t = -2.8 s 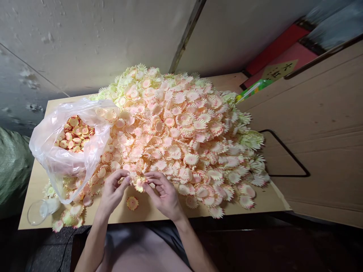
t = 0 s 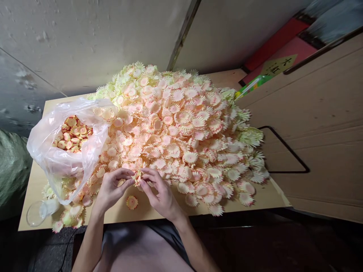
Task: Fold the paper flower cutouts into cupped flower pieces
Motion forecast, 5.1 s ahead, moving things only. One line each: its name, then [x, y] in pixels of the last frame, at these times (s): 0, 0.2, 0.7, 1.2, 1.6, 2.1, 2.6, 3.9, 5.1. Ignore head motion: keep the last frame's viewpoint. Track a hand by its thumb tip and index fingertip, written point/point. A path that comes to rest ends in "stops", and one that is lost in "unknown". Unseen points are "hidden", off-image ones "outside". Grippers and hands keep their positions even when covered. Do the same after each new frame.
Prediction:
left hand: [136, 180]/[134, 177] [137, 181]/[134, 178] [137, 182]/[133, 178] [134, 181]/[131, 180] [134, 180]/[130, 180] [131, 176]/[123, 177] [131, 177]/[125, 180] [133, 174]/[133, 173] [137, 186]/[139, 184]
right hand: [142, 183]/[140, 171] [140, 184]/[139, 171] [141, 185]/[138, 173] [142, 184]/[139, 173] [140, 184]/[139, 171] [144, 184]/[137, 181] [138, 185]/[143, 181] [136, 178]/[139, 173] [143, 179]/[139, 165]

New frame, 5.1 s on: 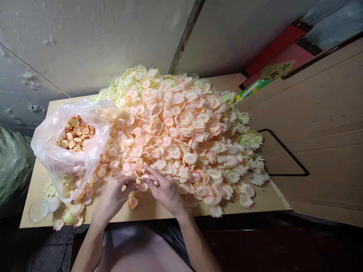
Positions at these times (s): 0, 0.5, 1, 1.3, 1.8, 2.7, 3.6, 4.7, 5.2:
pink and cream paper flower cutout stack: [141, 184] [144, 189] [155, 180] [149, 178] [152, 178] [150, 178] [145, 181] [138, 167] [142, 167]
left hand: [138, 185]/[139, 184] [138, 196]/[141, 202] [125, 180]/[126, 173] [129, 177]/[126, 171] [134, 178]/[128, 173] [124, 188]/[122, 190] [145, 184]/[142, 183] [136, 171]/[134, 167] [145, 174]/[140, 170]
right hand: [143, 179]/[140, 165] [146, 187]/[142, 175] [158, 177]/[159, 173] [147, 179]/[152, 171] [150, 174]/[151, 171] [148, 176]/[146, 173] [146, 180]/[150, 175] [138, 169]/[142, 163] [139, 170]/[151, 166]

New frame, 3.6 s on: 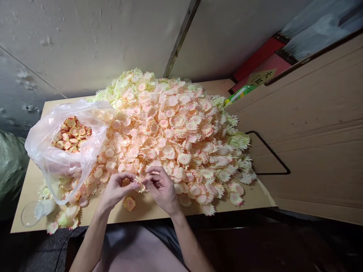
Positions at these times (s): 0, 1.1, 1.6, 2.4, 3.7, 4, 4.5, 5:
pink and cream paper flower cutout stack: [141, 181] [134, 167] [138, 167] [157, 166] [154, 176] [147, 153] [135, 178] [145, 174]
left hand: [141, 184]/[138, 183] [132, 171]/[130, 167] [141, 174]/[136, 171] [122, 157]/[115, 145] unknown
right hand: [142, 180]/[146, 175] [134, 170]/[139, 164] [136, 170]/[147, 167] [152, 167]/[160, 163] [150, 173]/[158, 170] [146, 157]/[146, 148] [127, 182]/[133, 175] [139, 174]/[142, 163]

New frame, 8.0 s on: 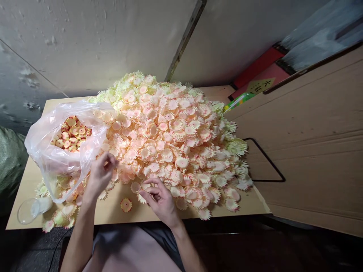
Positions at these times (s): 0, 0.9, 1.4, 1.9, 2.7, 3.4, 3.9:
orange-tipped paper flower cutout stack: [126, 205] [126, 205] [126, 205] [126, 204] [134, 186] [138, 185] [138, 188]
left hand: [117, 162]/[115, 164] [144, 188]/[143, 189] [114, 156]/[106, 139] [128, 201]/[127, 202] [127, 189]/[128, 190] [136, 190]/[136, 194] [136, 191]/[135, 194]
right hand: [140, 191]/[143, 186] [142, 183]/[147, 179] [142, 189]/[142, 185] [159, 165]/[158, 154] [138, 187]/[141, 179] [137, 187]/[139, 177] [135, 192]/[138, 180]

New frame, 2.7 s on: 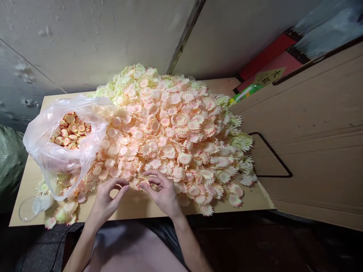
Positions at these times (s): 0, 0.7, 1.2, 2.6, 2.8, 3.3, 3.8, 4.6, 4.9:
orange-tipped paper flower cutout stack: [135, 184] [139, 183] [139, 185] [147, 201] [143, 188] [132, 181] [136, 176] [137, 181] [142, 179]
left hand: [128, 187]/[129, 187] [137, 187]/[138, 191] [137, 188]/[136, 191] [108, 166]/[107, 169] [121, 173]/[115, 171] [131, 177]/[132, 176] [138, 182]/[131, 174] [134, 175]/[136, 179] [136, 172]/[139, 174]
right hand: [139, 184]/[142, 176] [138, 184]/[139, 174] [136, 190]/[139, 177] [147, 200]/[146, 188] [146, 186]/[140, 178] [133, 178]/[129, 178] [136, 178]/[141, 189] [137, 183]/[146, 195] [143, 182]/[152, 197]

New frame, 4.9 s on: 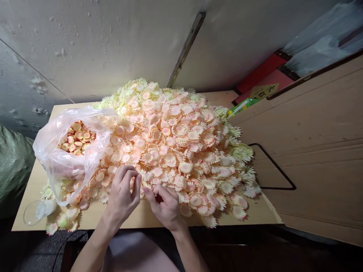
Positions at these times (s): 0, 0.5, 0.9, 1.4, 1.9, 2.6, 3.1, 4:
orange-tipped paper flower cutout stack: [144, 185] [160, 192] [156, 175] [145, 182] [141, 190] [124, 175] [135, 177] [140, 183]
left hand: [139, 178]/[142, 180] [119, 153]/[123, 153] [127, 170]/[132, 163] [141, 187]/[141, 180] [141, 193]/[139, 186] [123, 178]/[121, 175] [133, 185]/[132, 175] [138, 187]/[136, 182]
right hand: [146, 189]/[154, 204] [159, 188]/[163, 201] [154, 174]/[156, 157] [143, 183]/[147, 177] [139, 185]/[144, 181] [169, 168]/[163, 155] [136, 184]/[138, 168] [139, 185]/[145, 177]

